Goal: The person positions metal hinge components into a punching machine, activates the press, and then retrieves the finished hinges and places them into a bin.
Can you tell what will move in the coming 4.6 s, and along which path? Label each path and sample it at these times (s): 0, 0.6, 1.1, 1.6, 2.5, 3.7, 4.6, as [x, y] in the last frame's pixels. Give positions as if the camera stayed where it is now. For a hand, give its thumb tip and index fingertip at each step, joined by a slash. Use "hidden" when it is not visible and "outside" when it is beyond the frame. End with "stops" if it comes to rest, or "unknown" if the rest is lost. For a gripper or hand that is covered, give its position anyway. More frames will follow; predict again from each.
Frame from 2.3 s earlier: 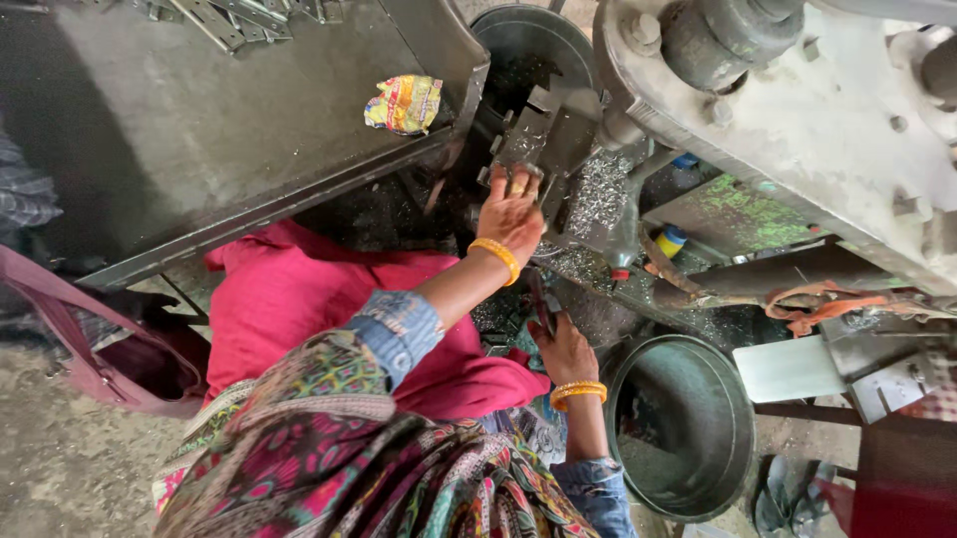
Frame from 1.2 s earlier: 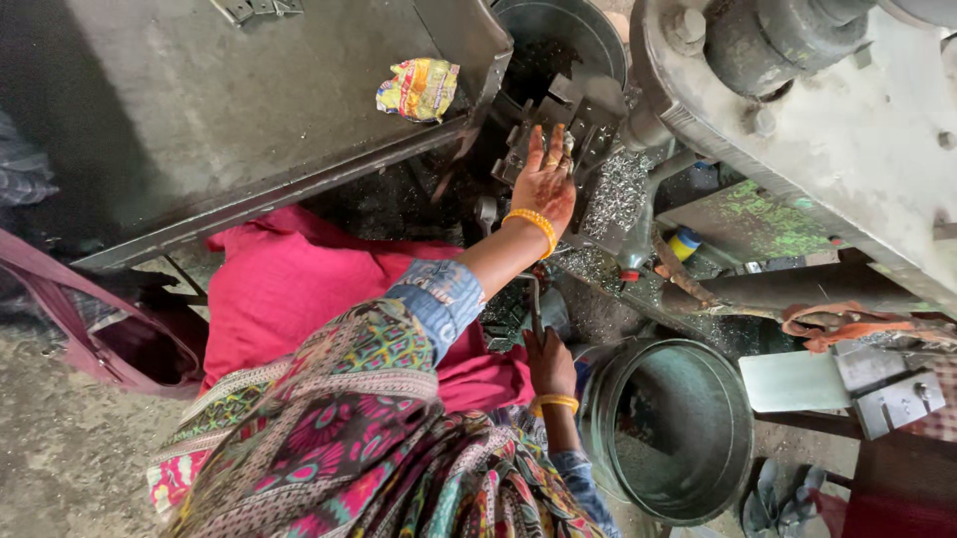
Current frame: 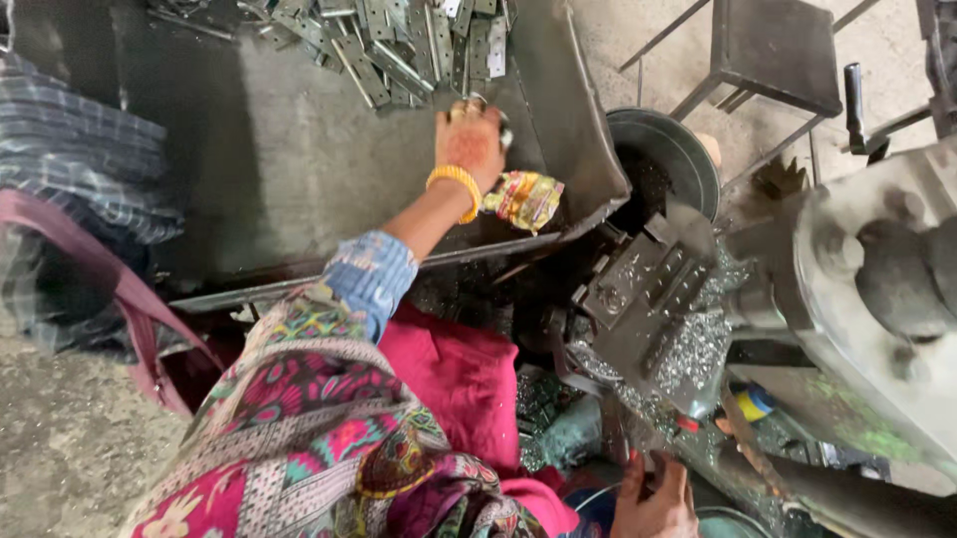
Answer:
metal crank lever: [606, 403] [616, 387] [614, 413] [588, 408] [590, 411] [592, 408] [602, 406]
steel hinge: [476, 117] [477, 120] [632, 292] [684, 262] [687, 256] [679, 275] hidden
left hand: [501, 145]/[493, 125] [462, 134]/[459, 126] [615, 316]/[624, 283] [632, 322]/[628, 305] [639, 307]/[653, 281] [650, 296]/[659, 279] [625, 335]/[634, 303]
right hand: [636, 459]/[652, 455] [634, 426]/[657, 427] [610, 453]/[645, 440] [576, 450]/[590, 460] [581, 445]/[591, 459] [586, 456]/[613, 456] [609, 442]/[633, 440]

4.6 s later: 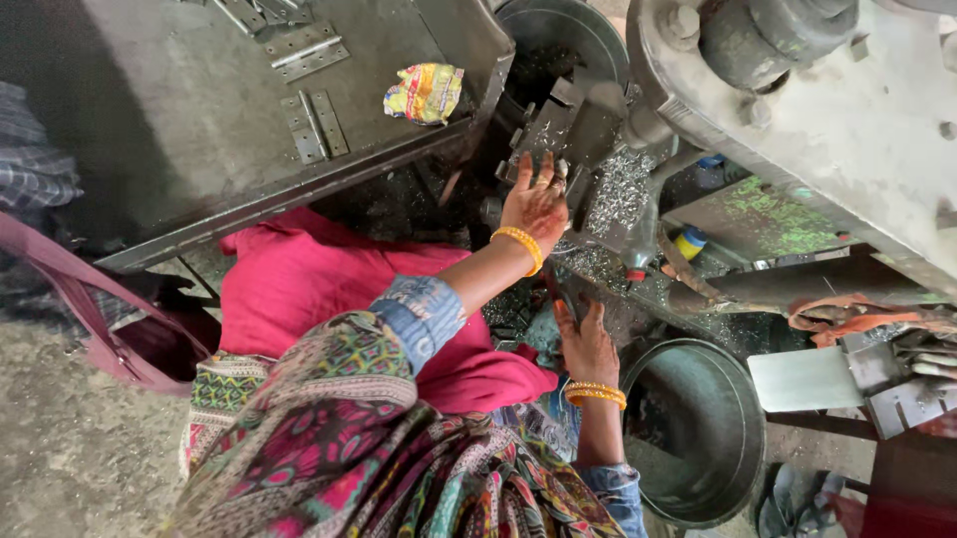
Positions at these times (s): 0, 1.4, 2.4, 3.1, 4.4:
metal crank lever: [550, 284] [532, 297] [566, 313] [568, 311] [534, 304]
steel hinge: [307, 52] [307, 52] [540, 254] [573, 223] [596, 130]
left hand: [551, 208]/[555, 177] [557, 178]/[559, 152] [531, 228]/[536, 221] [573, 248]/[584, 227] [559, 195]/[560, 168]
right hand: [559, 312]/[584, 309] [520, 339]/[546, 342] [580, 300]/[590, 279] [600, 299]/[621, 276] [525, 336]/[538, 339]

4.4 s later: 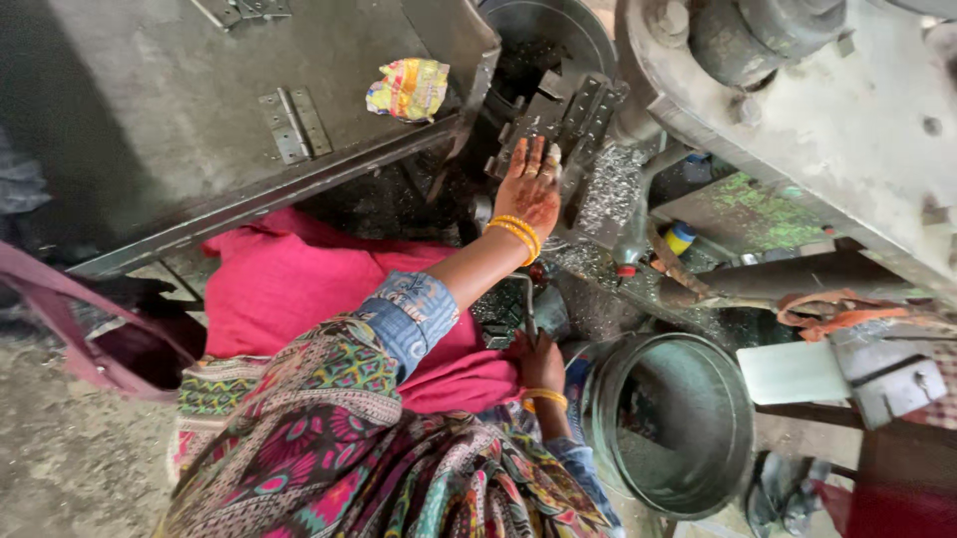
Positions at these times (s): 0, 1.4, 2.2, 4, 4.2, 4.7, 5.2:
steel hinge: [586, 120] [591, 153] [570, 164] hidden hidden hidden hidden
steel hinge: [295, 124] [295, 124] [295, 124] [310, 114] [338, 97] [530, 146] [581, 135]
left hand: [550, 185]/[551, 158] [600, 196]/[601, 181] [548, 196]/[549, 179] [318, 119]/[287, 97] [337, 113]/[317, 79] [543, 167]/[540, 159] [542, 222]/[542, 195]
right hand: [520, 327]/[532, 331] [543, 311]/[554, 317] [530, 336]/[543, 346] [530, 334]/[543, 344] [528, 330]/[541, 337] [529, 322]/[547, 331] [523, 333]/[536, 341]

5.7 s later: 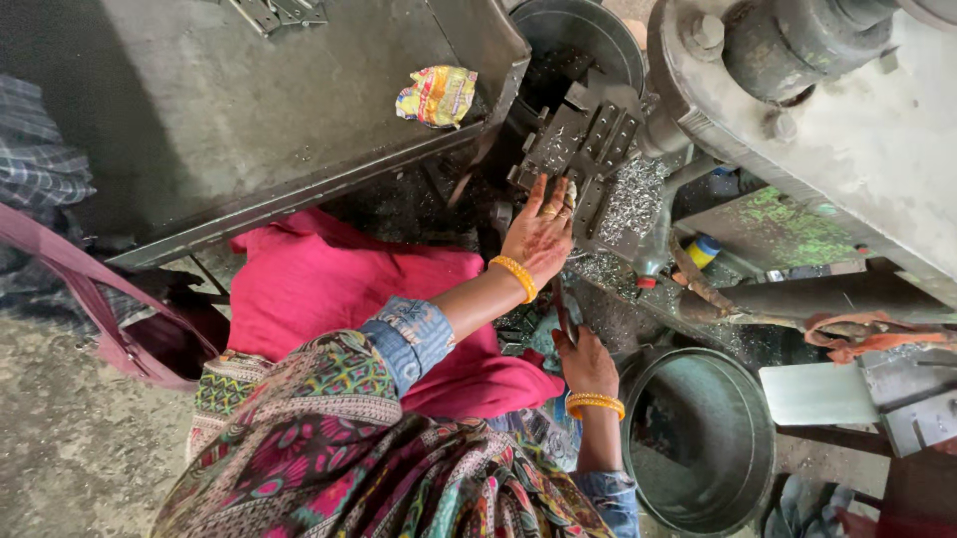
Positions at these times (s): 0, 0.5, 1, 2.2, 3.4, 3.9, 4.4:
metal crank lever: [559, 299] [559, 292] [547, 290] [539, 298] [556, 291] stops
steel hinge: [604, 146] [607, 134] [609, 124] [598, 139] stops
left hand: [563, 229]/[568, 199] [561, 206]/[562, 176] [561, 203]/[559, 181] [573, 164]/[589, 137] [575, 190]/[572, 166] [580, 186]/[580, 166] [572, 189]/[574, 175]
right hand: [558, 328]/[574, 334] [558, 326]/[574, 328] [536, 325]/[549, 333] [534, 331]/[548, 335] [550, 322]/[566, 330] [551, 320]/[565, 330] [561, 319]/[573, 330]

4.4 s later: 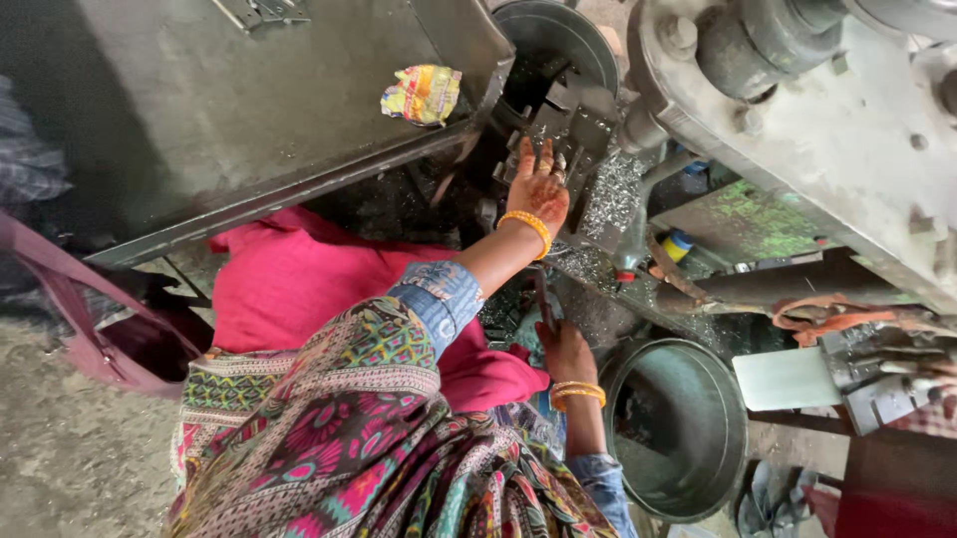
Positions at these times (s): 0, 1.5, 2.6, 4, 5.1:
metal crank lever: [541, 291] [545, 255] [552, 255] [552, 264] [546, 286]
bunch of steel hinges: hidden outside [299, 133] [279, 136] [279, 136]
left hand: [548, 194]/[550, 181] [349, 30]/[345, 7] [314, 103]/[286, 73] [345, 54]/[291, 14] [344, 99]/[330, 66]
right hand: [541, 320]/[553, 331] [589, 292]/[599, 288] [508, 293]/[521, 281] [596, 297]/[609, 289] [557, 330]/[582, 318]

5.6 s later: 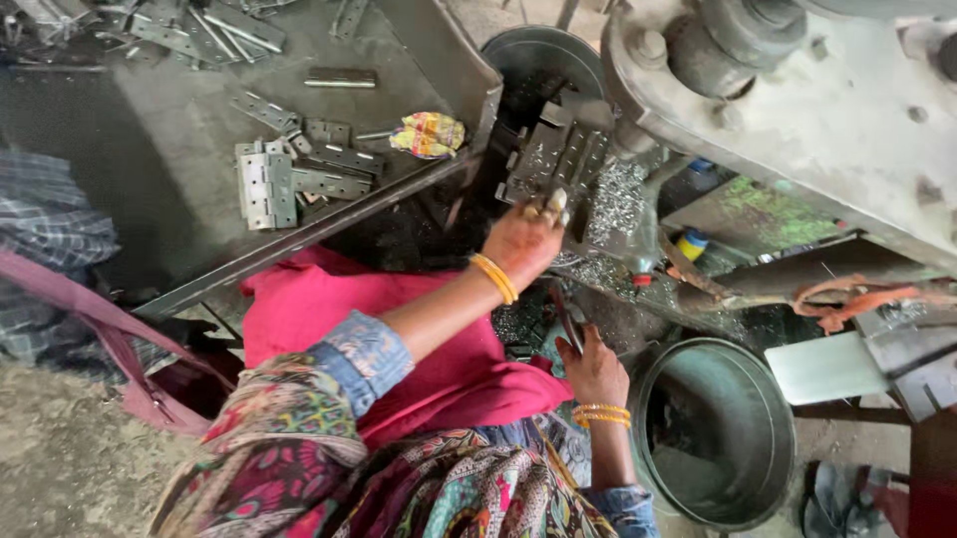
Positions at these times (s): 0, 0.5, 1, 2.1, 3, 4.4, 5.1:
steel hinge: [571, 176] [583, 156] [585, 151] [583, 154] [571, 183] [573, 161] hidden
folded steel hinge: [341, 78] [341, 78] [341, 78] [341, 78] [341, 78] [341, 78] [329, 94]
left hand: [554, 228]/[555, 217] [563, 219]/[559, 190] [556, 212]/[561, 192] [562, 188]/[563, 172] [549, 231]/[548, 201] [548, 197]/[550, 172] [344, 86]/[345, 58]
right hand: [560, 339]/[585, 327] [548, 347]/[565, 346] [543, 349]/[557, 348] [543, 344]/[559, 340] [560, 332]/[579, 331] [547, 352]/[561, 355] [573, 352]/[584, 336]

